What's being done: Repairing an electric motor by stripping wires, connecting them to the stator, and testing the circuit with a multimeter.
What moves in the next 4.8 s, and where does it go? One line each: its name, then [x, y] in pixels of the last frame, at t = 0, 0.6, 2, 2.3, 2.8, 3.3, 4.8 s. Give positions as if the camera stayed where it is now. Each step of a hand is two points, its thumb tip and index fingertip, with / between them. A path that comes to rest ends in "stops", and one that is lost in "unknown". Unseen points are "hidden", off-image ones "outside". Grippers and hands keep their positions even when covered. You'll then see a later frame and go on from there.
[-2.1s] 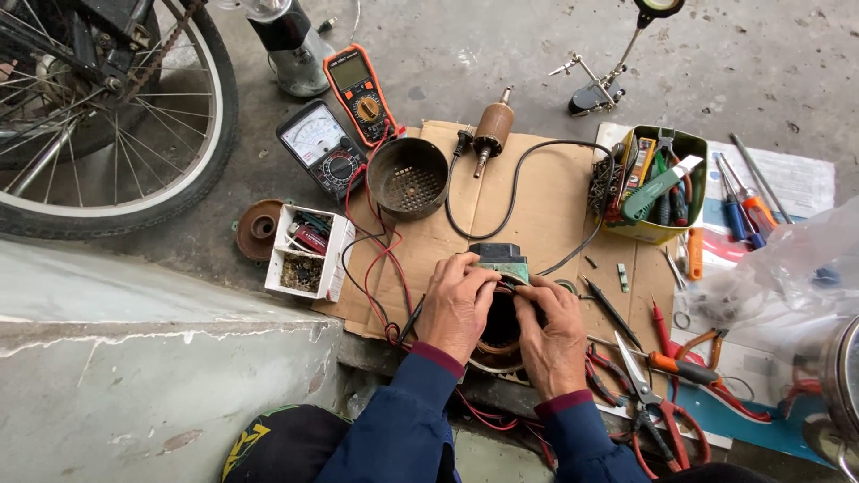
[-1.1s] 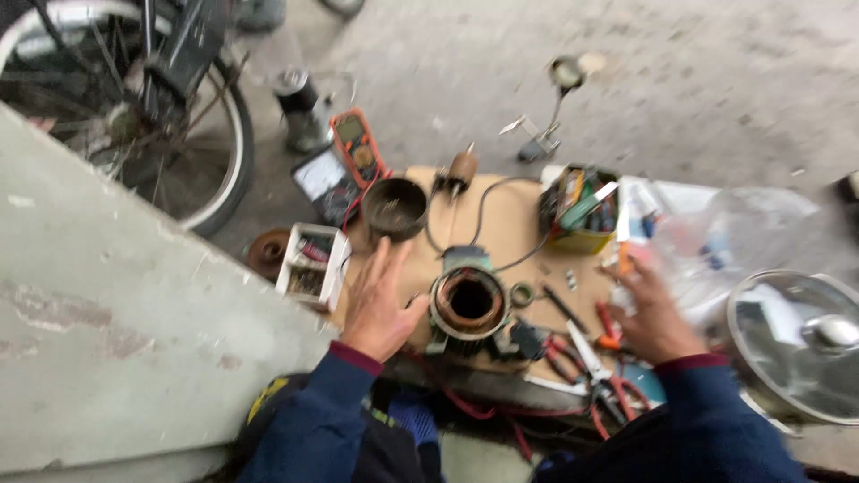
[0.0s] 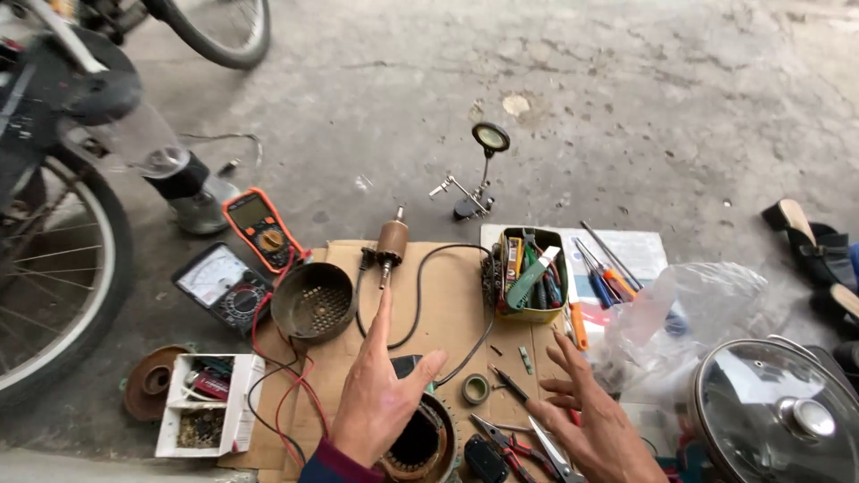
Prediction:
left hand: [443, 354]/[384, 287] outside/[424, 397] unknown
right hand: [534, 401]/[557, 330] outside/[647, 437] unknown

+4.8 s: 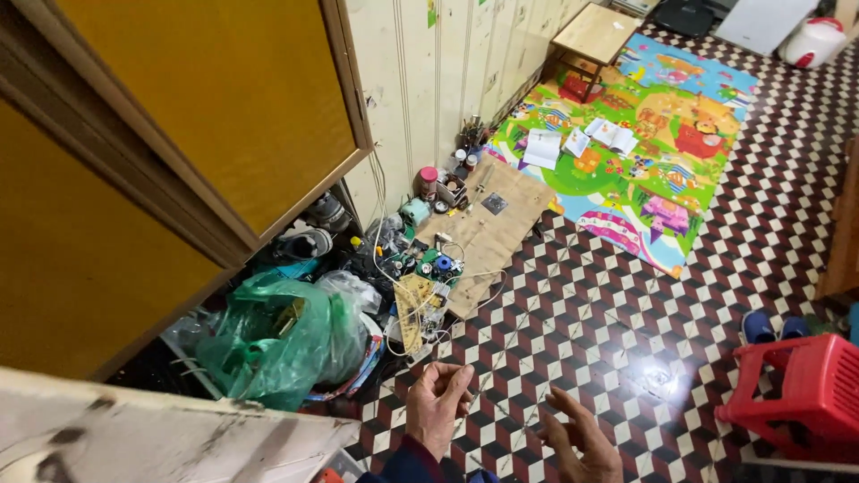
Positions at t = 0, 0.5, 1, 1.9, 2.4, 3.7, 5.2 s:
left hand: [468, 367]/[465, 375] [490, 266]/[508, 285] [490, 190]/[488, 205] [457, 209]/[472, 214] [464, 211]/[481, 212] [521, 180]/[532, 182] [501, 265]/[494, 265]
right hand: [546, 423]/[552, 386] [562, 296]/[561, 306] [537, 189]/[533, 197] [538, 137]/[549, 163] [536, 142]/[550, 167] [550, 150]/[564, 163] [478, 213]/[475, 217]

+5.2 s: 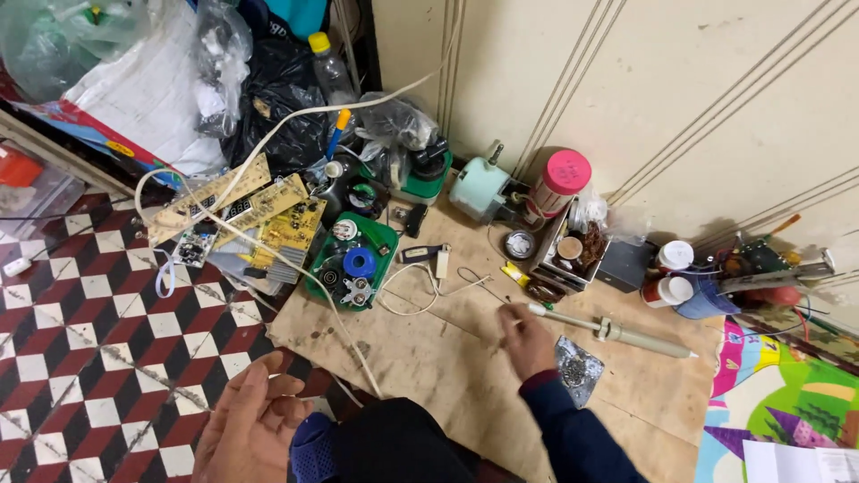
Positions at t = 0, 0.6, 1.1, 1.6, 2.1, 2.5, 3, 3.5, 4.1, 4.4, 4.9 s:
small spool of yellowish thread: hidden hidden [551, 241] [295, 345] outside hidden hidden hidden hidden hidden hidden
left hand: [252, 375]/[277, 357] [279, 389]/[306, 370] [297, 396]/[322, 376] [260, 373]/[273, 337] outside unknown
right hand: [501, 314]/[498, 312] [557, 236]/[567, 242] [553, 251]/[552, 259] [325, 361]/[328, 380] outside unknown

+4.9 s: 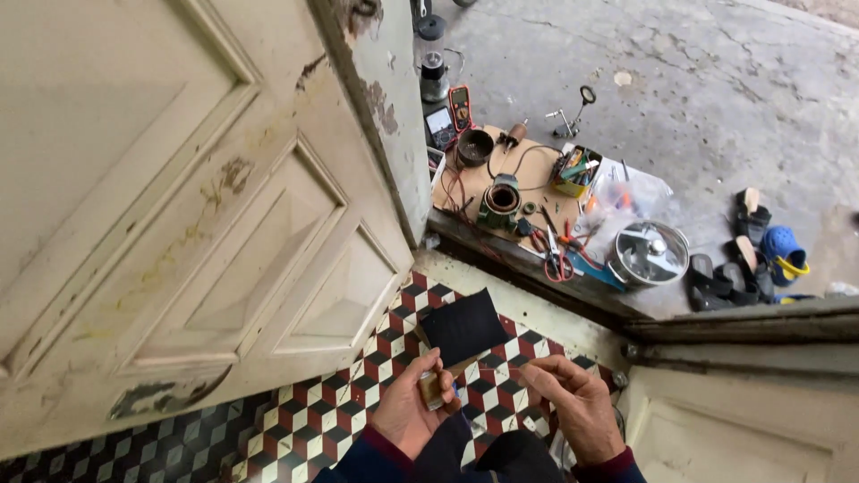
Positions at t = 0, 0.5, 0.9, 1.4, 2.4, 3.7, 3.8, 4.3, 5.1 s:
small spool of yellowish thread: [431, 389] [459, 307] [489, 286] [475, 246] [505, 115] hidden hidden hidden [531, 217]
left hand: [436, 349]/[437, 364] [453, 272]/[457, 286] [477, 254]/[485, 266] [472, 223]/[478, 226] [516, 84]/[503, 100] [505, 238]/[500, 248] [494, 265]/[490, 266] [479, 291]/[468, 287] [540, 200]/[541, 212]
right hand: [529, 368]/[521, 375] [549, 275]/[543, 288] [570, 236]/[565, 249] [562, 207]/[555, 216] [600, 93]/[594, 104] [521, 206]/[519, 211] [505, 228]/[505, 232] [495, 249]/[494, 253] [565, 188]/[560, 194]

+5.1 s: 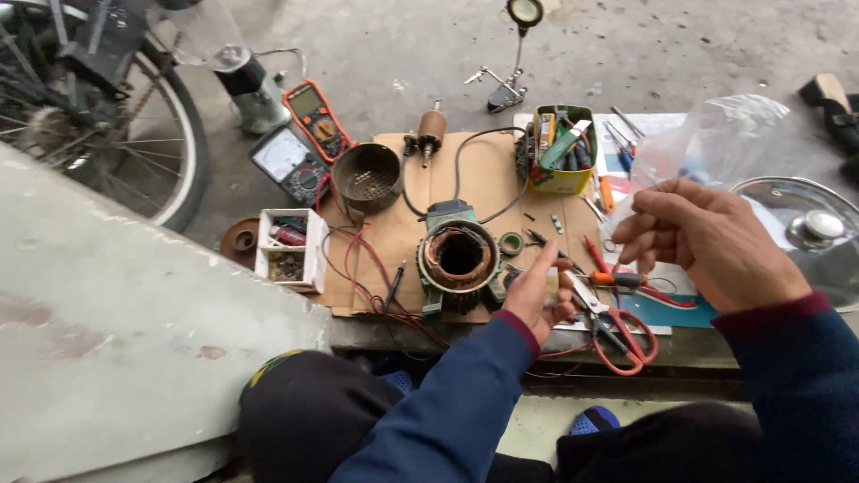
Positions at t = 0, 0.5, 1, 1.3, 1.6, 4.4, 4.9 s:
small spool of yellowish thread: [550, 284] [540, 250] [540, 236] [539, 228] [521, 155] [315, 235] [333, 213]
steel pot with glass lid: [805, 235] [805, 235] [805, 235] [805, 235] [805, 248] [362, 59] [362, 59]
clear plastic bag: [711, 145] [711, 145] [711, 145] [711, 145] [711, 145] [711, 145] [602, 166]
left hand: [553, 239]/[566, 264] [537, 249]/[534, 240] [533, 244]/[531, 238] [544, 226]/[537, 217] [531, 142]/[529, 129] [312, 223]/[313, 206] [327, 208]/[329, 185]
right hand: [640, 192]/[634, 213] [561, 185]/[561, 195] [541, 209]/[545, 213] [764, 250]/[749, 246] [756, 308]/[755, 301] [711, 210]/[751, 180] [606, 209]/[600, 201]

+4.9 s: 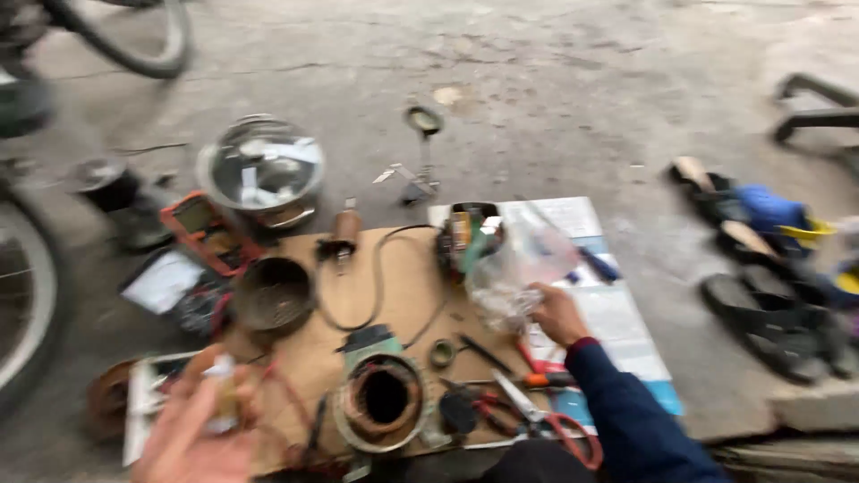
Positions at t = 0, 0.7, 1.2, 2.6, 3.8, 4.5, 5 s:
small spool of yellowish thread: [221, 394] [233, 403] [256, 396] [352, 374] hidden hidden hidden
clear plastic bag: [521, 272] [460, 193] [436, 205] [397, 240] stops
left hand: [211, 392]/[215, 355] [220, 393]/[230, 356] [242, 391]/[253, 356] [350, 358]/[354, 336] [440, 403]/[440, 378] [422, 381]/[423, 381] [386, 380]/[389, 384]
right hand: [531, 312]/[524, 303] [433, 220]/[437, 230] [416, 235]/[421, 238] [459, 342]/[441, 353] [467, 371]/[468, 324] [433, 411]/[427, 402] [427, 411]/[426, 412]

